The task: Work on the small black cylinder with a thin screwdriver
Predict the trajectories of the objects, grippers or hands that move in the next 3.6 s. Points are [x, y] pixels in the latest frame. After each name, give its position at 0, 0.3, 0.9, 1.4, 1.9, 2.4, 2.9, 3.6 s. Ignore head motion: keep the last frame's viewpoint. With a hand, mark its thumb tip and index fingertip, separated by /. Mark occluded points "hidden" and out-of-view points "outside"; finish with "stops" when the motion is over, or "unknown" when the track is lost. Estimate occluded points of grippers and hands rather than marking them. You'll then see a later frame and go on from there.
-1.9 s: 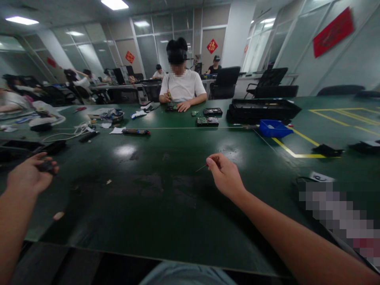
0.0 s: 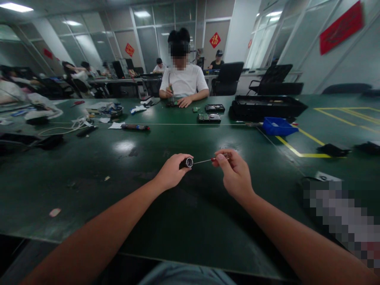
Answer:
thin red-handled screwdriver: [212, 160] [208, 160] [209, 159] [208, 162] [207, 162] [208, 163] [213, 159] [215, 171]
small black cylinder: [187, 163] [188, 164] [188, 164] [188, 164] [187, 163] [187, 163] [188, 162] [186, 152]
left hand: [190, 168]/[193, 158] [191, 168]/[195, 158] [191, 167]/[195, 158] [192, 169]/[196, 159] [191, 168]/[195, 158] [191, 168]/[195, 157] [190, 167]/[196, 157] [197, 154]/[192, 150]
right hand: [218, 155]/[215, 155] [213, 157]/[211, 156] [214, 155]/[212, 155] [210, 156]/[217, 169] [208, 163]/[206, 158] [213, 159]/[208, 160] [219, 148]/[217, 154] [215, 158]/[216, 166]

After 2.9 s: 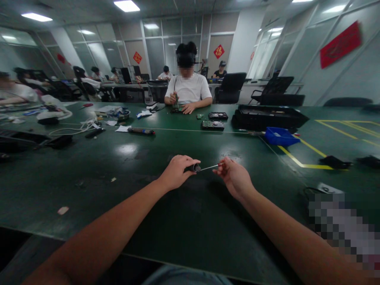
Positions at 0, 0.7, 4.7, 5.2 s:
thin red-handled screwdriver: [217, 165] [219, 178] [213, 181] [214, 181]
small black cylinder: [193, 168] [191, 157] hidden hidden
left hand: [195, 172]/[201, 163] [201, 160]/[197, 156] unknown
right hand: [223, 155]/[221, 161] [220, 165]/[220, 173] [211, 170]/[213, 177] [211, 170]/[212, 177]

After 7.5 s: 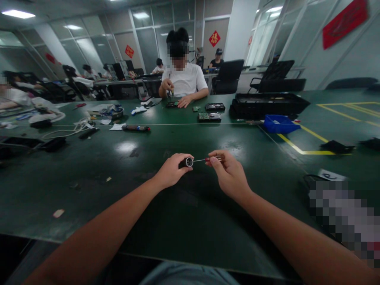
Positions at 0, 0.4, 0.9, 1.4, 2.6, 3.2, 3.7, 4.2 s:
left hand: [191, 168]/[193, 159] [192, 168]/[195, 159] [191, 167]/[193, 156] [192, 167]/[196, 157] [192, 172]/[195, 161] [187, 160]/[189, 150] [192, 169]/[195, 165] [179, 148]/[182, 151]
right hand: [212, 157]/[209, 155] [208, 156]/[215, 167] [211, 158]/[205, 159] [219, 149]/[217, 154] [216, 153]/[213, 156] stops

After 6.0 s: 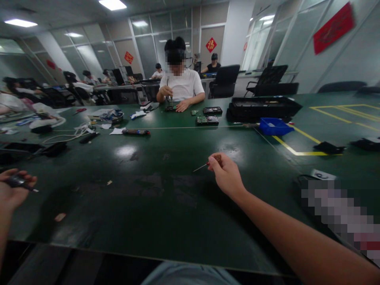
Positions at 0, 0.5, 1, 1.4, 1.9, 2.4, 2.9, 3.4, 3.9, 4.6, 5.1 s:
small black cylinder: hidden hidden [56, 167] [112, 156] [170, 152] [186, 168] stops
right hand: [210, 157]/[209, 161] [210, 158]/[208, 162] [209, 158]/[208, 162] [209, 158]/[208, 162] [209, 159]/[207, 162] [206, 160]/[206, 166] [212, 157]/[210, 157] [206, 158]/[210, 166] [211, 158]/[209, 155] [217, 152]/[214, 156] [213, 154]/[211, 156]

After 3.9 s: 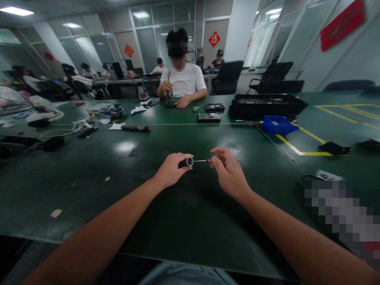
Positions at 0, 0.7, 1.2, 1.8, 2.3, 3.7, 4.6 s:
right hand: [213, 156]/[210, 152] [219, 150]/[216, 154] [215, 152]/[213, 154] [210, 153]/[213, 160] [215, 156]/[212, 155] [213, 153]/[210, 156] [212, 155]/[210, 157]

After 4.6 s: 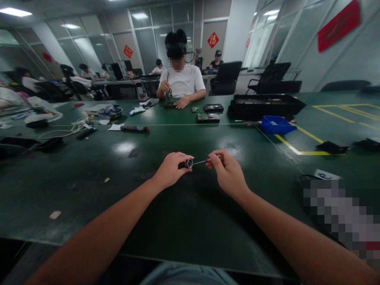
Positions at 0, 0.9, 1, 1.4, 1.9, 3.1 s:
small black cylinder: [187, 164] [187, 166] [187, 166] [187, 167] [181, 157] [159, 147]
small round insert: hidden [190, 166] [191, 167] [191, 168] [191, 179] hidden
left hand: [191, 169]/[194, 158] [190, 172]/[194, 161] [190, 173]/[194, 162] [190, 173]/[194, 164] [187, 160]/[188, 153] [160, 137]/[164, 136]

